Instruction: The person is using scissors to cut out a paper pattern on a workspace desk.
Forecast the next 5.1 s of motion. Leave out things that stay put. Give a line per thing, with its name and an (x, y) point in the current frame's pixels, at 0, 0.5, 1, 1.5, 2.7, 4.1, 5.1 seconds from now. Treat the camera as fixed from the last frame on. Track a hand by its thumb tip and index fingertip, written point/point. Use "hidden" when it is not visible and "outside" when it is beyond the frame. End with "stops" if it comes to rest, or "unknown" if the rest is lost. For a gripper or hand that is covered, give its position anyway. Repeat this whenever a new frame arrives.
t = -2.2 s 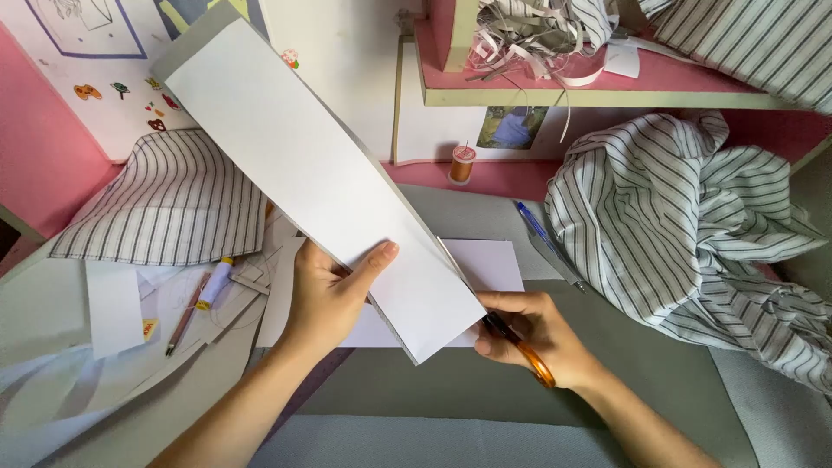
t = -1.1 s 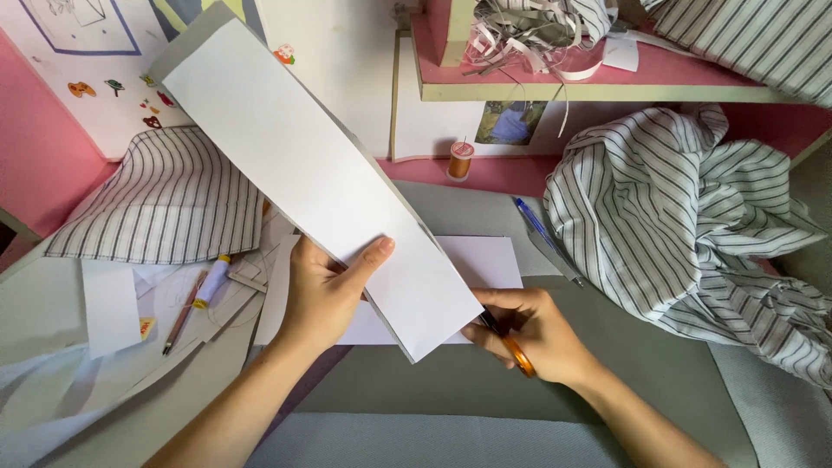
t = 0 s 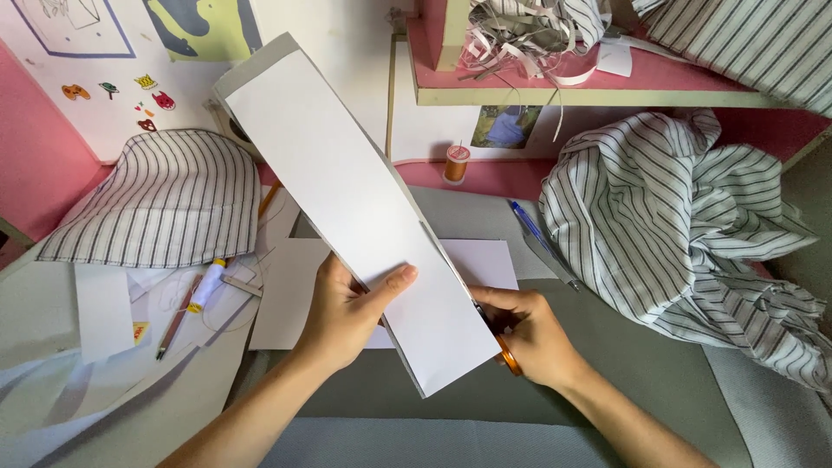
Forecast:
white paper pattern strip with gray backing: (358, 220) (373, 229) (398, 253) (395, 253) (372, 232) (394, 255) (398, 255)
left hand: (412, 273)/(402, 256) (416, 274)/(404, 259) (433, 289)/(419, 263) (430, 289)/(415, 262) (400, 262)/(355, 197) (417, 276)/(367, 201) (419, 279)/(375, 203)
right hand: (489, 341)/(450, 296) (460, 338)/(448, 296) (466, 333)/(449, 289) (494, 339)/(451, 288) (461, 336)/(450, 300) (461, 334)/(453, 284) (486, 336)/(454, 283)

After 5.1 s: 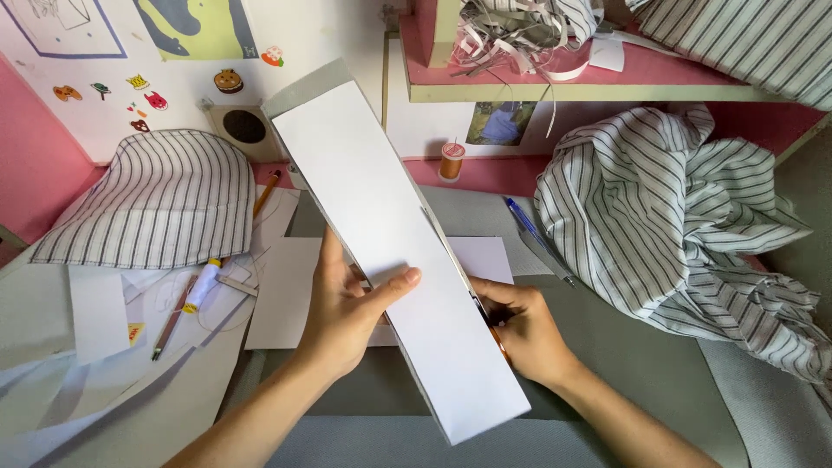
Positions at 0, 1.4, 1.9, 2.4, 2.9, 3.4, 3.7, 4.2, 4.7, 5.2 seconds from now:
white paper pattern strip with gray backing: (394, 254) (402, 282) (398, 283) (415, 291) (421, 298) (419, 296) (432, 301) (438, 306) (435, 305) (431, 310)
left hand: (415, 277)/(370, 201) (398, 261)/(375, 226) (396, 259)/(374, 221) (407, 265)/(371, 210) (423, 276)/(389, 221) (419, 276)/(386, 222) (433, 286)/(401, 227) (440, 295)/(411, 233) (437, 295)/(407, 234) (413, 261)/(405, 251)
right hand: (483, 333)/(451, 280) (461, 336)/(447, 295) (454, 336)/(445, 286) (452, 331)/(443, 290) (459, 328)/(448, 280) (480, 331)/(448, 280) (454, 322)/(450, 277) (463, 323)/(449, 279) (469, 323)/(450, 277) (477, 334)/(444, 283)

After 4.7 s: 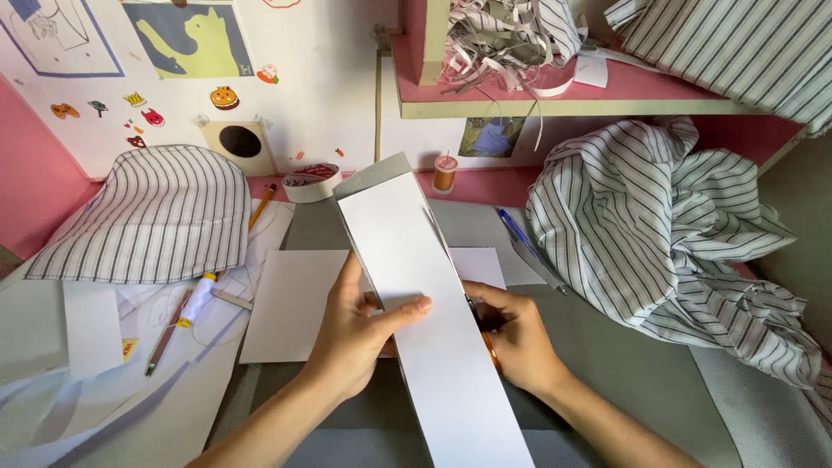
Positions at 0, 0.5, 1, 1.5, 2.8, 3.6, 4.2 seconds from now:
white paper pattern strip with gray backing: (429, 317) (425, 322) (432, 324) (432, 327) (443, 335) (439, 332) (372, 321)
orange-handled scissors: (472, 307) (467, 311) (472, 311) (471, 310) (481, 306) (477, 302) (494, 289)
left hand: (431, 307)/(400, 247) (406, 274)/(399, 264) (421, 291)/(402, 272) (424, 294)/(406, 268) (444, 308)/(421, 257) (438, 305)/(416, 251) (390, 261)/(396, 237)
right hand: (464, 334)/(443, 288) (471, 344)/(438, 294) (453, 336)/(442, 292) (462, 336)/(442, 290) (465, 328)/(446, 284) (473, 333)/(446, 280) (475, 313)/(472, 295)

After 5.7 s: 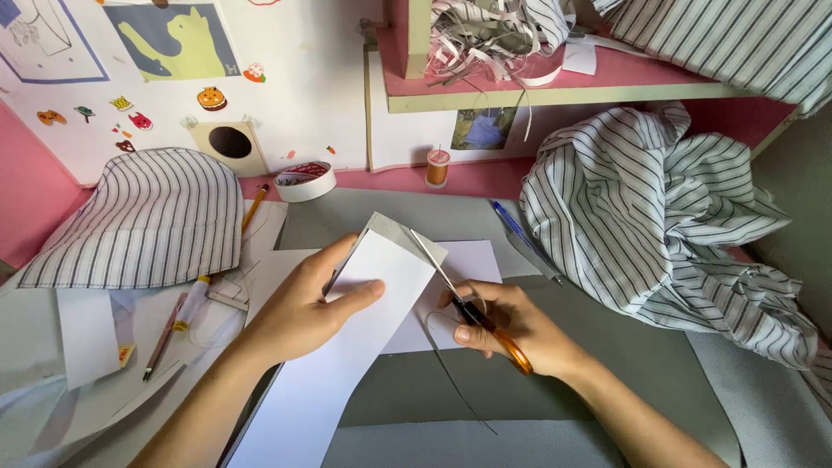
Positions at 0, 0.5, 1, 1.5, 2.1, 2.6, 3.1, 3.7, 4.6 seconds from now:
white paper pattern strip with gray backing: (331, 344) (323, 326) (320, 303) (328, 304) (328, 302) (329, 302) (329, 300) (326, 298) (335, 308)
orange-handled scissors: (465, 304) (481, 291) (464, 290) (468, 288) stops
left hand: (369, 284)/(386, 247) (402, 248)/(406, 239) (370, 238)/(394, 200) (396, 245)/(393, 206) (396, 245)/(392, 224) (398, 246)/(400, 207) (397, 246)/(399, 203) (391, 245)/(393, 212) (409, 265)/(405, 210)
right hand: (455, 332)/(443, 310) (469, 319)/(454, 295) (449, 316)/(437, 292) (454, 312)/(446, 295) (456, 313)/(445, 292) (462, 313)/(446, 290) (451, 314)/(447, 295) stops

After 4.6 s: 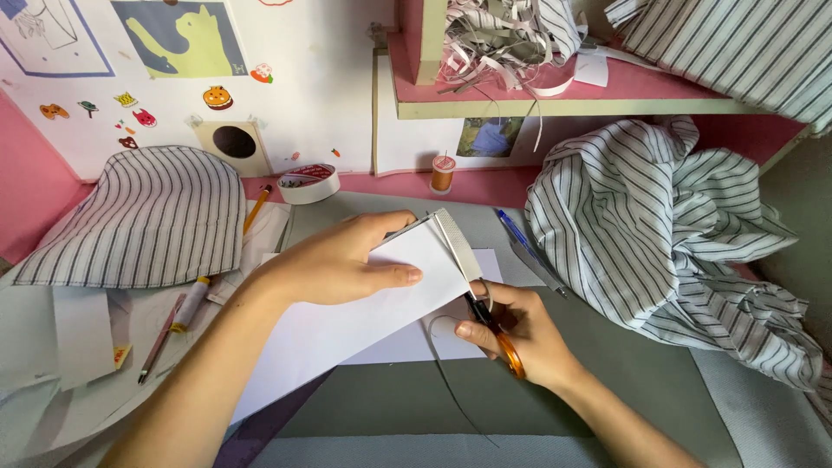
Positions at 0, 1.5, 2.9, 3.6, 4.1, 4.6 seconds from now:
white paper pattern strip with gray backing: (338, 316) (336, 313) (353, 349) (348, 284) (360, 231) (367, 244)
orange-handled scissors: (477, 302) (471, 302) (517, 269) (524, 263) (515, 270) (505, 270)
gray fabric trimming: (439, 364) (435, 361) (469, 279) (495, 274) (442, 351) (439, 355)
left hand: (415, 274)/(412, 218) (412, 272)/(411, 213) (438, 344)/(439, 300) (223, 244)/(234, 221) (253, 151)/(239, 103) (351, 236)/(351, 224)
right hand: (455, 329)/(456, 309) (446, 331)/(446, 301) (479, 304)/(486, 267) (488, 297)/(496, 268) (481, 310)/(484, 271) (476, 308)/(474, 279)

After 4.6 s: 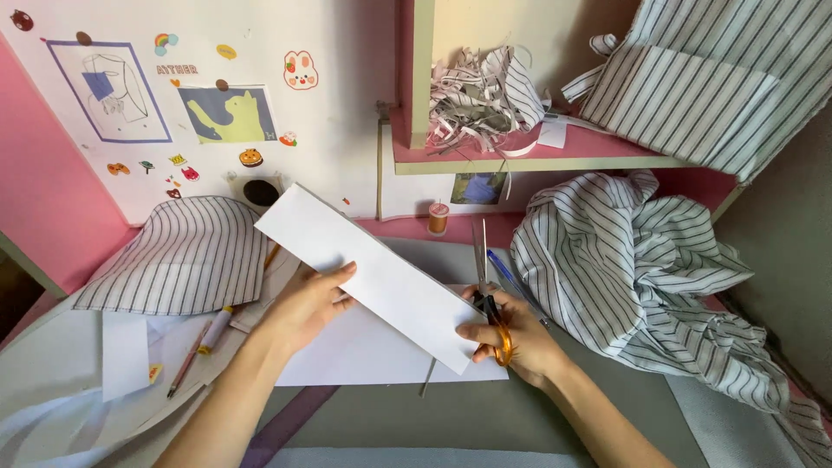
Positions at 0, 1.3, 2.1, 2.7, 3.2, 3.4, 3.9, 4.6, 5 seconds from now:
white paper pattern strip with gray backing: (369, 276) (219, 234) (229, 235) (213, 236) (216, 235) (218, 234) (225, 234) (216, 236) (204, 235)
orange-handled scissors: (485, 298) (387, 367) (494, 330) (540, 238) (509, 308) (500, 334) (503, 360) stops
gray fabric trimming: (429, 373) (381, 391) (462, 349) (486, 313) (477, 314) (476, 315) (485, 320) (548, 222) hidden
left hand: (356, 269)/(356, 260) (310, 240)/(299, 228) (323, 251)/(314, 254) (315, 251)/(305, 250) (312, 247)/(303, 249) (311, 247)/(303, 251) (317, 247)/(308, 249) (306, 239)/(298, 248) (303, 242)/(295, 248)
right hand: (460, 330)/(461, 307) (387, 363)/(385, 385) (507, 370)/(518, 322) (574, 228)/(564, 229) (542, 351)/(522, 270) (554, 371)/(523, 299) (512, 337)/(515, 337) (585, 161)/(590, 178) (516, 302)/(532, 295)

